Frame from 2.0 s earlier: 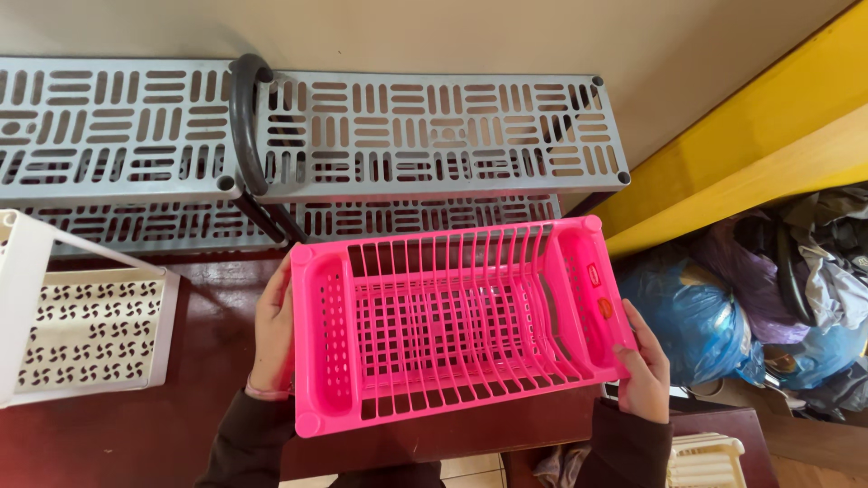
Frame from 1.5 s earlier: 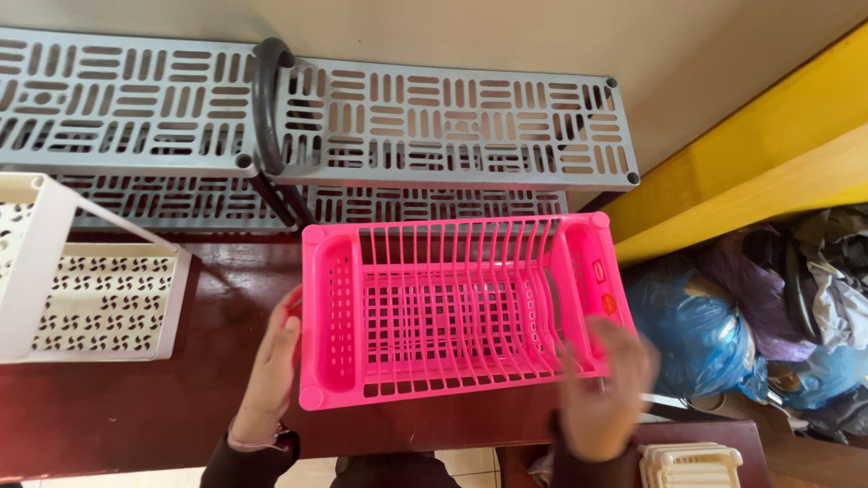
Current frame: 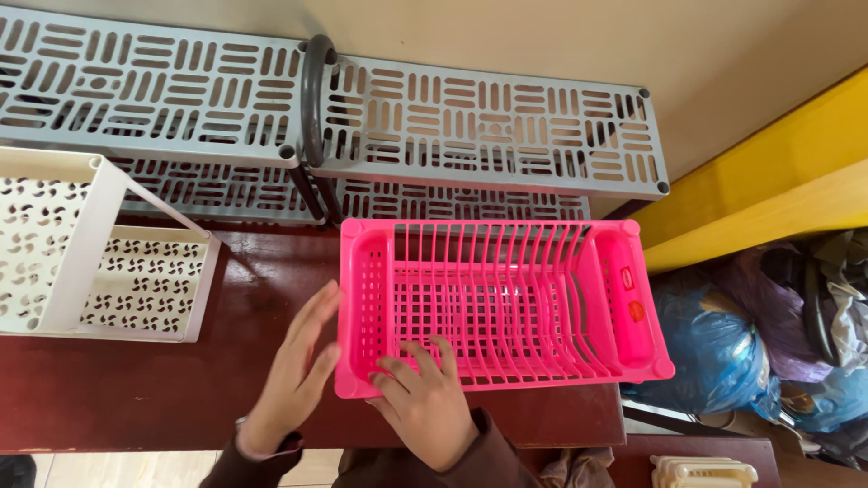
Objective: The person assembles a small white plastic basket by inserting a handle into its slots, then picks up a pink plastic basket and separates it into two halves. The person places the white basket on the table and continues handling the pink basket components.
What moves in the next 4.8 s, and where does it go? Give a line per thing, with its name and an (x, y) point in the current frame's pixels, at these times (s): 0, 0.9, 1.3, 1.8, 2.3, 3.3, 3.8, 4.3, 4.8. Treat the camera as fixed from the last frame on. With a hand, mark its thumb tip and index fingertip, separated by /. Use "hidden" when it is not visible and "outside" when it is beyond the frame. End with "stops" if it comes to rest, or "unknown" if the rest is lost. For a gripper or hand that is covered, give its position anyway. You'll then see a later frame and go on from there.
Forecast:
pink slatted dish rack tray: (499, 306) (481, 302) (482, 300) (492, 308) (489, 310) (487, 309) (485, 314) (482, 310) (481, 302)
small pink corner cap: (351, 228) (351, 228) (351, 228) (351, 228) (351, 228) (351, 228) (351, 228) (351, 228) (336, 242)
left hand: (338, 345)/(339, 298) (354, 394)/(348, 371) (358, 394)/(353, 370) (359, 411)/(348, 378) (363, 410)/(352, 382) (347, 324)/(319, 269) (351, 308)/(339, 258) (345, 264)/(329, 223) (347, 243)/(344, 227)
right hand: (375, 402)/(376, 376) (374, 394)/(372, 372) (377, 396)/(371, 378) (383, 405)/(372, 384) (374, 409)/(372, 387) (377, 409)/(379, 387) (424, 392)/(409, 354) (437, 383)/(423, 355) (442, 378)/(426, 352)

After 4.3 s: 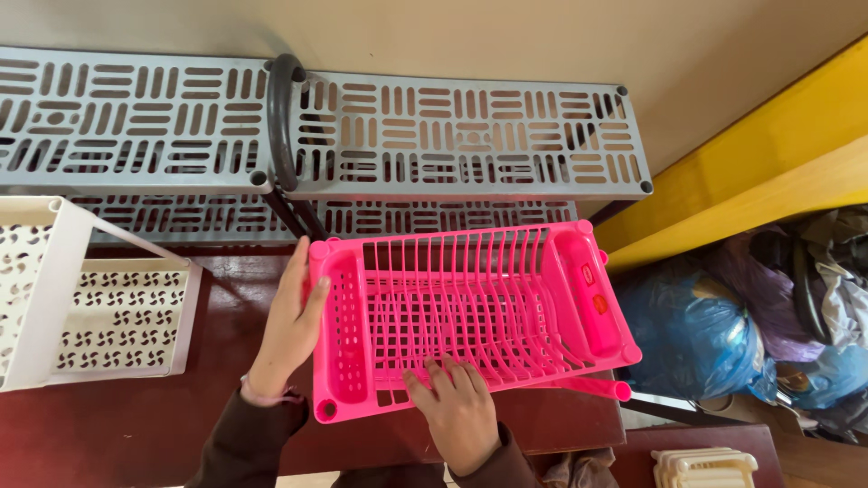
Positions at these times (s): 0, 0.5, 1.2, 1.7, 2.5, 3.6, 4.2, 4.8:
pink slatted dish rack tray: (469, 317) (468, 308) (469, 306) (465, 305) (432, 320) (444, 311) (452, 312) (462, 314)
small pink corner cap: (632, 354) (632, 354) (632, 354) (632, 354) (632, 354) (639, 396) (648, 397) (467, 381)
left hand: (326, 280)/(306, 239) (327, 259)/(322, 242) (324, 266)/(315, 245) (335, 329)/(304, 281) (332, 323)/(315, 278) (302, 303)/(302, 256) (311, 306)/(308, 262) (320, 309)/(317, 264)
right hand: (427, 395)/(411, 368) (433, 389)/(414, 364) (440, 388)/(415, 365) (439, 381)/(415, 359) (586, 334)/(609, 330) (599, 374)/(617, 374) (635, 374)/(634, 372) (435, 387)/(436, 356)

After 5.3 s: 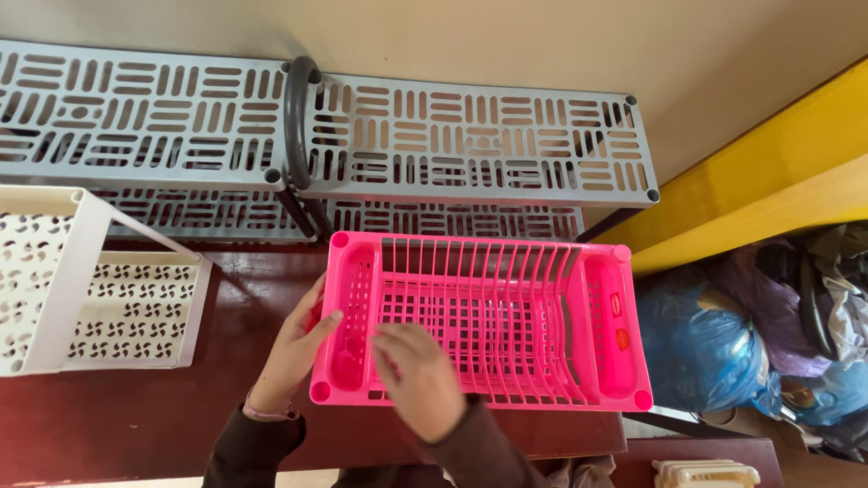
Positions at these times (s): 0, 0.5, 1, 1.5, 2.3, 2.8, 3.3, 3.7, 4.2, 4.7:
pink slatted dish rack tray: (480, 323) (476, 327) (475, 327) (470, 325) (467, 322) (453, 329) (511, 365) (598, 346) (650, 333) (646, 338)
pink lattice basket base: (454, 332) (454, 332) (454, 332) (454, 332) (454, 332) (454, 332) (454, 332) (454, 332) (429, 343) (367, 337)
left hand: (339, 315)/(336, 272) (340, 316)/(336, 273) (339, 316)/(335, 277) (336, 314)/(332, 273) (319, 303)/(325, 270) (300, 312)/(305, 277) (330, 357)/(348, 309) (463, 406)/(460, 388) (417, 393)/(420, 380) (359, 392)/(363, 379)
right hand: (375, 356)/(373, 338) (622, 261)/(649, 250) (618, 260)/(631, 248) (610, 253)/(619, 247) (402, 340)/(399, 329) (621, 375)/(633, 339) (681, 410)/(696, 381) (754, 456)/(770, 432) (779, 459)/(792, 440) (762, 452)/(774, 434)

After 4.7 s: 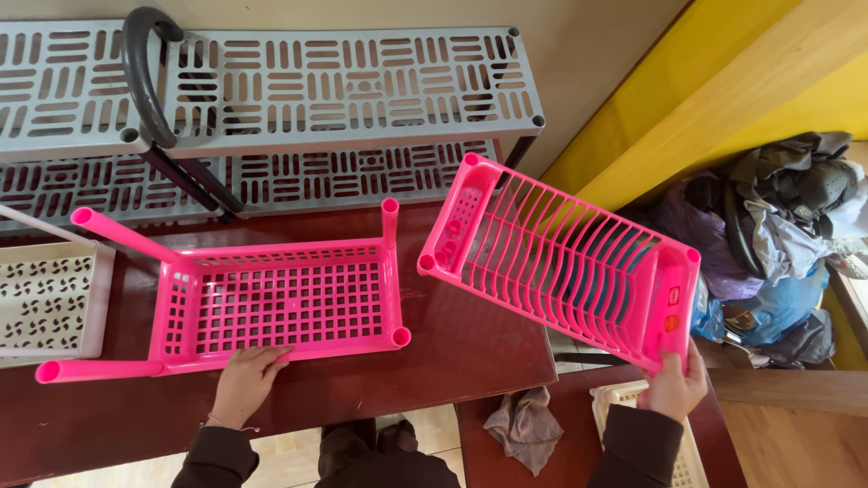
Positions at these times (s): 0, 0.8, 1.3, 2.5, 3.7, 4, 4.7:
pink slatted dish rack tray: (562, 263) (506, 289) (501, 290) stops
left hand: (285, 360)/(289, 347) (318, 360)/(313, 350) (321, 362)/(318, 351) (329, 360)/(331, 341) (335, 360)/(336, 344) stops
right hand: (669, 350)/(680, 332) (568, 380)/(586, 369) (537, 380)/(558, 381) (399, 342)/(405, 330) (418, 360)/(419, 345) (407, 350)/(414, 339) (414, 360)/(416, 347)

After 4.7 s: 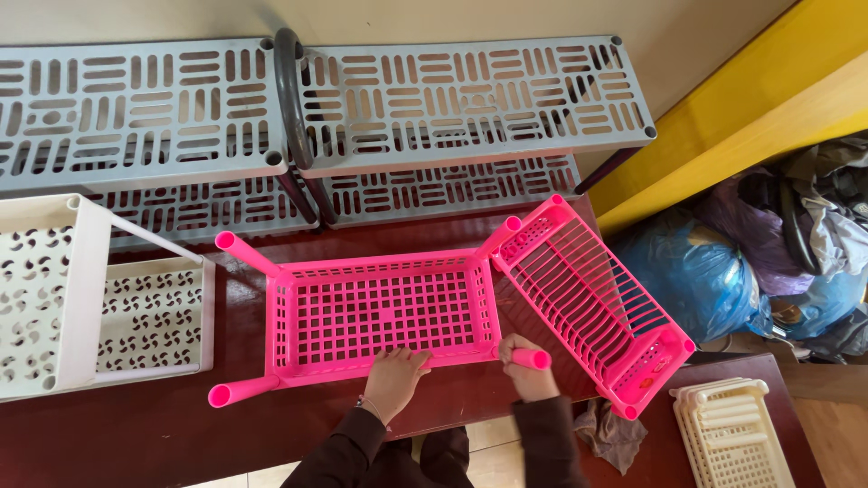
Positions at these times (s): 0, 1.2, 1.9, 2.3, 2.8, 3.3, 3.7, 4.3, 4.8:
pink plastic tube leg: (526, 358) (430, 332) (400, 286) stops
left hand: (426, 370)/(424, 353) (409, 372)/(410, 357) (307, 405)/(266, 423) (281, 372)/(266, 381) (272, 383)/(260, 374) (266, 383)/(257, 371) (265, 388)/(256, 369) (267, 388)/(253, 373) (280, 379)/(256, 380)
right hand: (505, 369)/(509, 358) (437, 332)/(424, 310) (342, 384)/(344, 365) (337, 389)/(352, 368) stops

